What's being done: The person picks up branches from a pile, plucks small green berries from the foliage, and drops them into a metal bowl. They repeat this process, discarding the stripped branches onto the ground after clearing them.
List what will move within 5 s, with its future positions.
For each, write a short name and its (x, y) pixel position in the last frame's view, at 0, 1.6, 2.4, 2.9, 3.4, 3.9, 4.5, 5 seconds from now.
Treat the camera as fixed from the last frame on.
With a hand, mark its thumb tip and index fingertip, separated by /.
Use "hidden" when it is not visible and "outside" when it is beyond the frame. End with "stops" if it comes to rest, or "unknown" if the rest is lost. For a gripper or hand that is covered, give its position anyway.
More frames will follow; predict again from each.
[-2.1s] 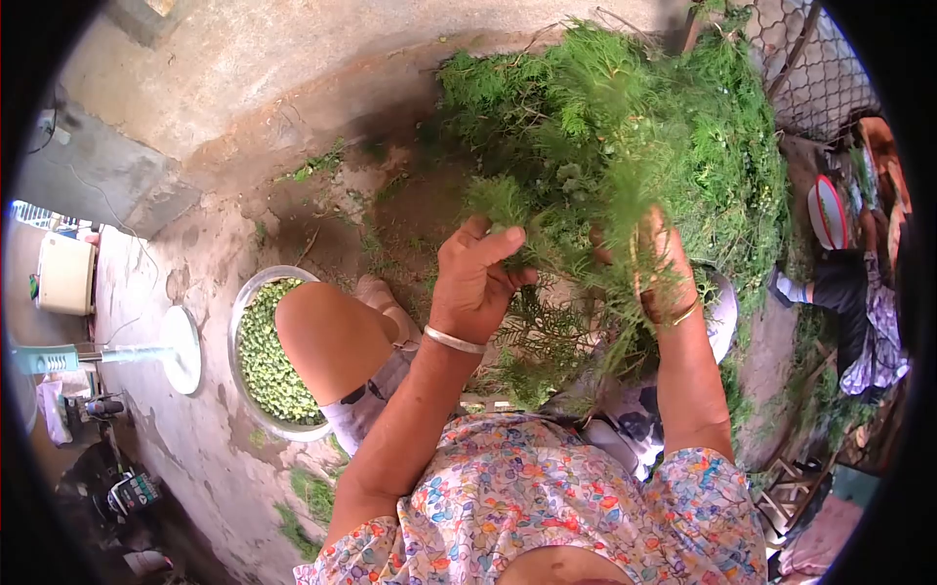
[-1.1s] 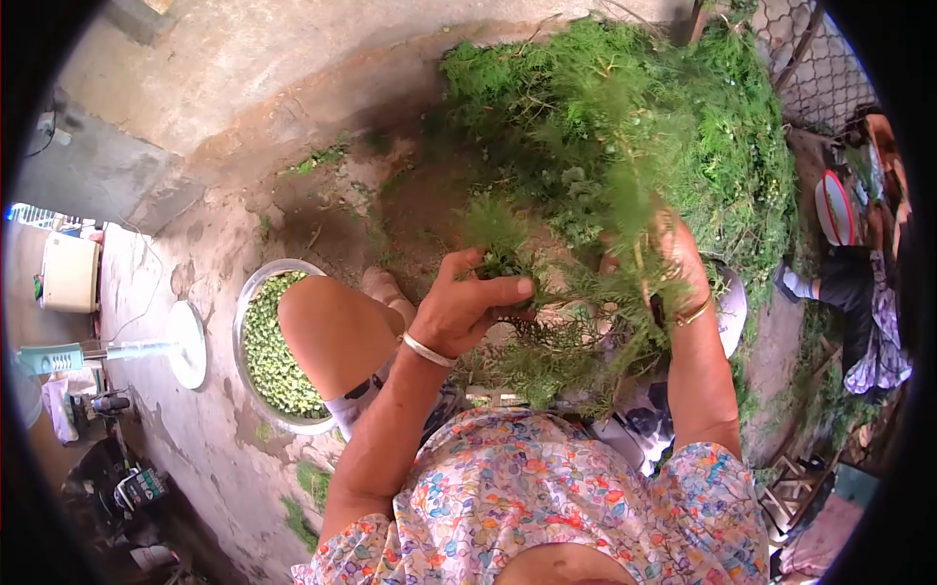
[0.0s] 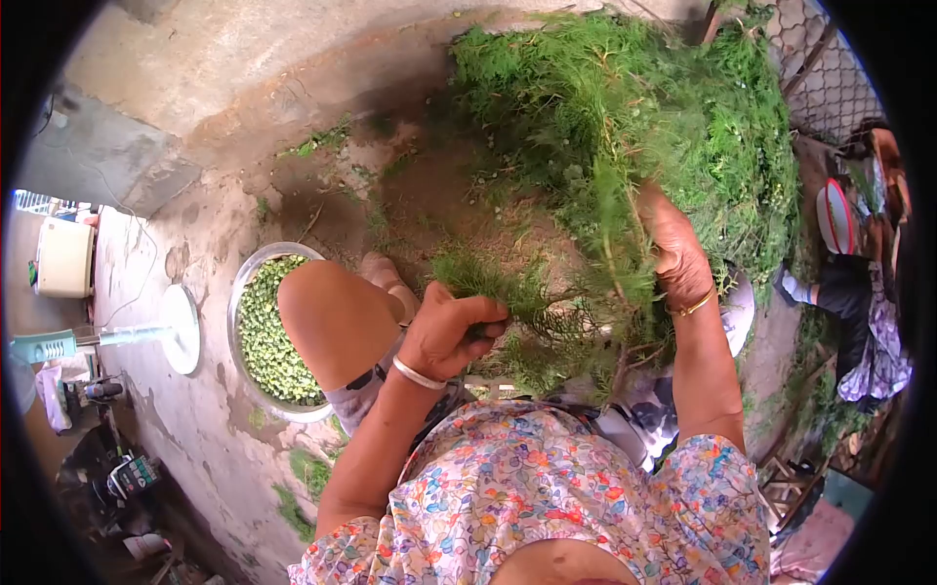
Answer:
leafy cypress branch with berries: (608, 252) (616, 235) (718, 282) (658, 380) (663, 392) (633, 368) (644, 373) (636, 373)
left hand: (501, 301)/(494, 304) (225, 328)/(205, 326) (644, 377)/(657, 320) (571, 406)/(623, 391) (582, 439)/(620, 432) (593, 438)/(633, 421) stops
right hand: (650, 259)/(626, 214) (666, 161)/(615, 150) (714, 234)/(673, 208) (714, 394)/(710, 377) (693, 403)/(695, 395) (651, 365)/(665, 359) (677, 369)/(676, 363) (663, 366)/(662, 363)

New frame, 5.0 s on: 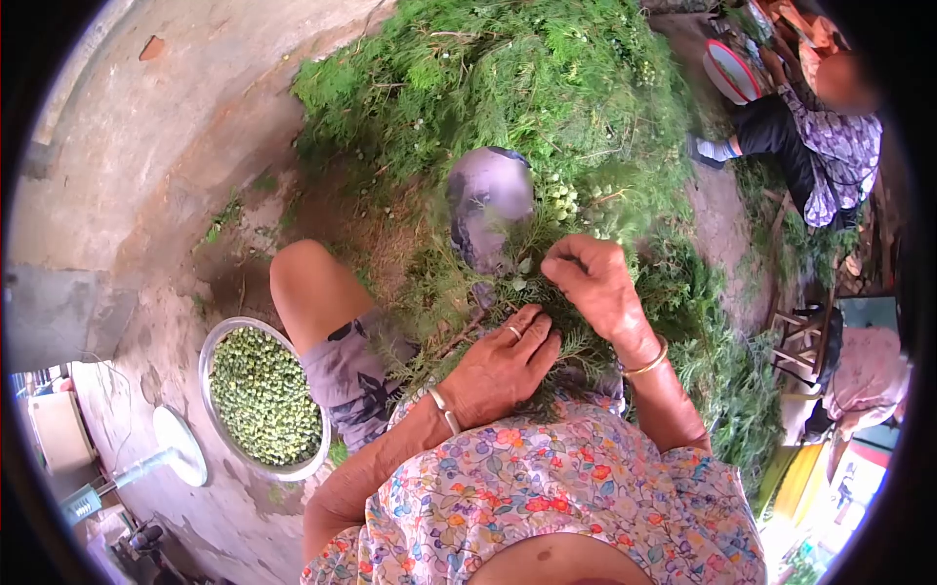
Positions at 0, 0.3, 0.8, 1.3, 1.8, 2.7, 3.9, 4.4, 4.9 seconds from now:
leafy cypress branch with berries: (527, 285) (519, 286) (513, 285) (512, 287) (515, 283) (501, 288) (530, 264) (531, 268) (529, 279)
left hand: (529, 369)/(553, 333) (528, 369)/(554, 332) (523, 368)/(548, 332) (521, 365)/(549, 333) (530, 377)/(553, 325) (538, 373)/(532, 362) stops
right hand: (552, 265)/(552, 264) (536, 271)/(539, 260) (529, 272)/(542, 265) (532, 270)/(534, 264) (562, 267)/(554, 266) (527, 291)/(534, 270) (529, 287)/(539, 277) (526, 290)/(539, 275) (563, 275)/(555, 273)

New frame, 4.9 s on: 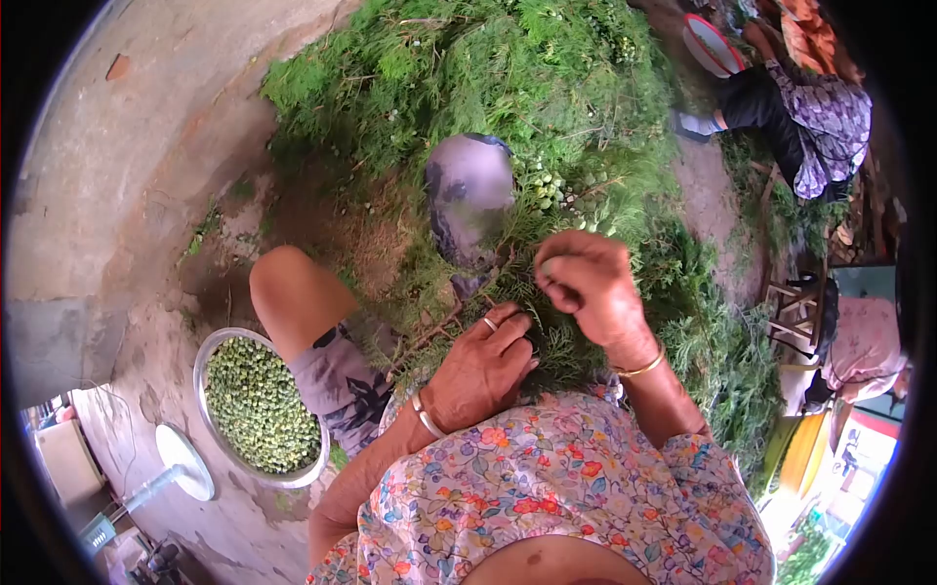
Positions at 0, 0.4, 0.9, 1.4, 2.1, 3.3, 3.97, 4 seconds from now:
leafy cypress branch with berries: (515, 271) (543, 268) (579, 271) (596, 266) (588, 261) (566, 268) stops
handful of green berries: hidden hidden hidden hidden (711, 250) (602, 236) (692, 233) (682, 238)
left hand: (528, 364)/(525, 352) (541, 379)/(536, 351) (560, 257)/(562, 249) (566, 260)/(566, 257) (552, 254)/(555, 246) (560, 253)/(549, 252) (553, 252)/(553, 243) (552, 252)/(553, 244)
right hand: (551, 266)/(542, 264) (605, 266)/(601, 278) (549, 334)/(550, 325) (625, 267)/(647, 250) (722, 225)/(714, 232) (574, 235)/(602, 217) (706, 211)/(684, 206) (698, 212)/(676, 211)

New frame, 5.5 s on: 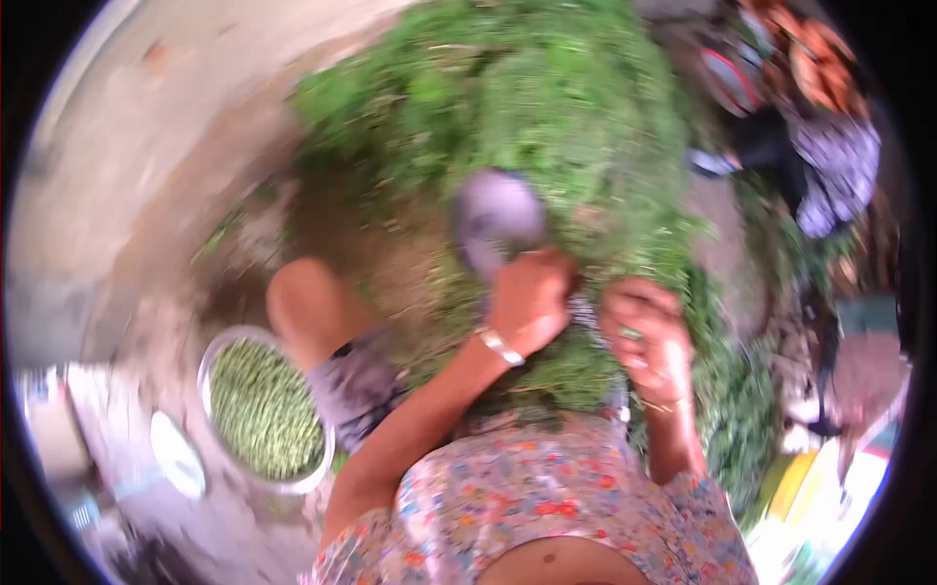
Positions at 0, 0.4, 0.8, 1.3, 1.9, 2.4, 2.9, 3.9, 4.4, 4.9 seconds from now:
leafy cypress branch with berries: (564, 300) (541, 334) (536, 310) (572, 308) (595, 295) (594, 304) (583, 300) (571, 306) (603, 308) (605, 310)
handful of green berries: (632, 329) (482, 285) hidden hidden hidden hidden hidden hidden hidden hidden
left hand: (571, 283)/(568, 278) (562, 283)/(558, 267) (489, 323)/(500, 289) (562, 299)/(560, 290) (565, 313)/(579, 301) (546, 324)/(576, 307) (550, 339)/(566, 326) (547, 337)/(568, 320) (578, 354)/(588, 331) (593, 326)/(586, 321)
right hand: (629, 296)/(622, 292) (477, 214)/(442, 255) (99, 392)/(133, 390) (599, 205)/(582, 201) (613, 315)/(617, 299) (648, 300)/(642, 300) (577, 310)/(584, 305) (582, 269)/(586, 262) (660, 301)/(660, 308) (626, 303)/(635, 298)

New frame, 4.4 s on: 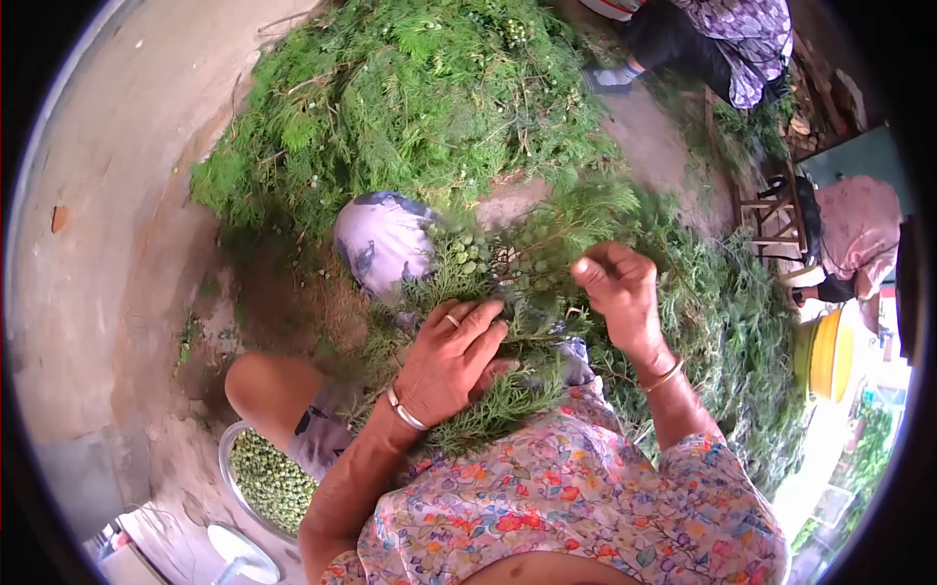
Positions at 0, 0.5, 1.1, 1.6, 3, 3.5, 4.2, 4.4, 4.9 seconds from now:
handful of green berries: hidden hidden hidden (562, 268) hidden (560, 303) (554, 308) stops
left hand: (501, 357)/(500, 331) (511, 319)/(495, 321) (495, 309)/(490, 281) (490, 294)/(485, 292) (488, 297)/(482, 300) stops
right hand: (573, 266)/(580, 270) (540, 280)/(548, 269) (545, 271)/(546, 257) (570, 263)/(561, 254) (587, 259)/(582, 261) (538, 287)/(551, 286) (530, 288)/(547, 298) (542, 307)/(552, 315) (545, 293)/(548, 296)

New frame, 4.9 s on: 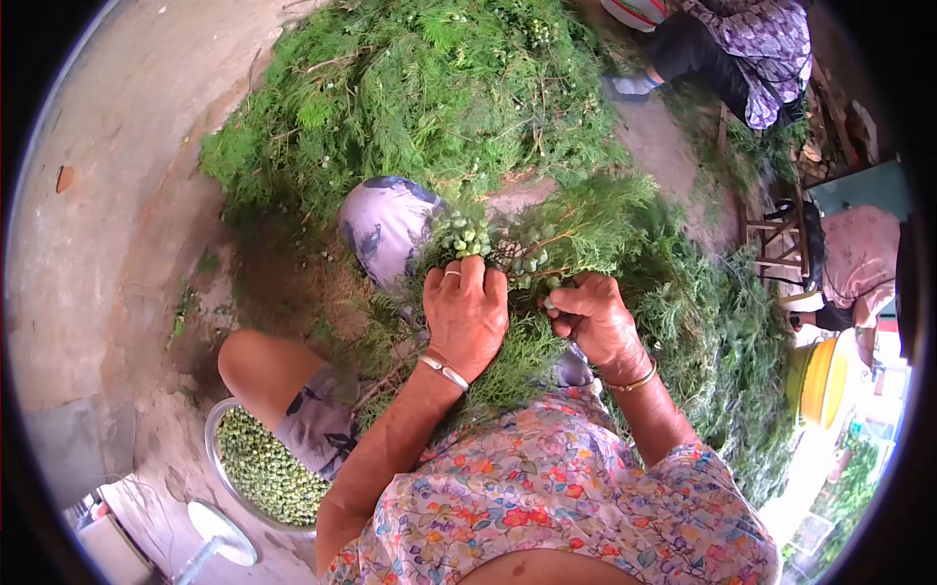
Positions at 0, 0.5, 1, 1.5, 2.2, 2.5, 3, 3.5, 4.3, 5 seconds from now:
leafy cypress branch with berries: (518, 287) (516, 283) (515, 286) (511, 288) (510, 287) (508, 286) (511, 288) (509, 287) (509, 287) (484, 304)
handful of green berries: (556, 310) (600, 318) hidden hidden hidden (581, 269) (566, 259) (564, 281) (562, 293) (520, 261)
right hand: (555, 289)/(557, 293) (596, 299)/(587, 303) (543, 257)/(546, 252) (522, 253)/(532, 260) (525, 247)/(528, 257) (582, 244)/(573, 256) (531, 260)/(542, 258) (551, 251)/(553, 260) (530, 296)/(535, 274) (545, 194)/(496, 226)

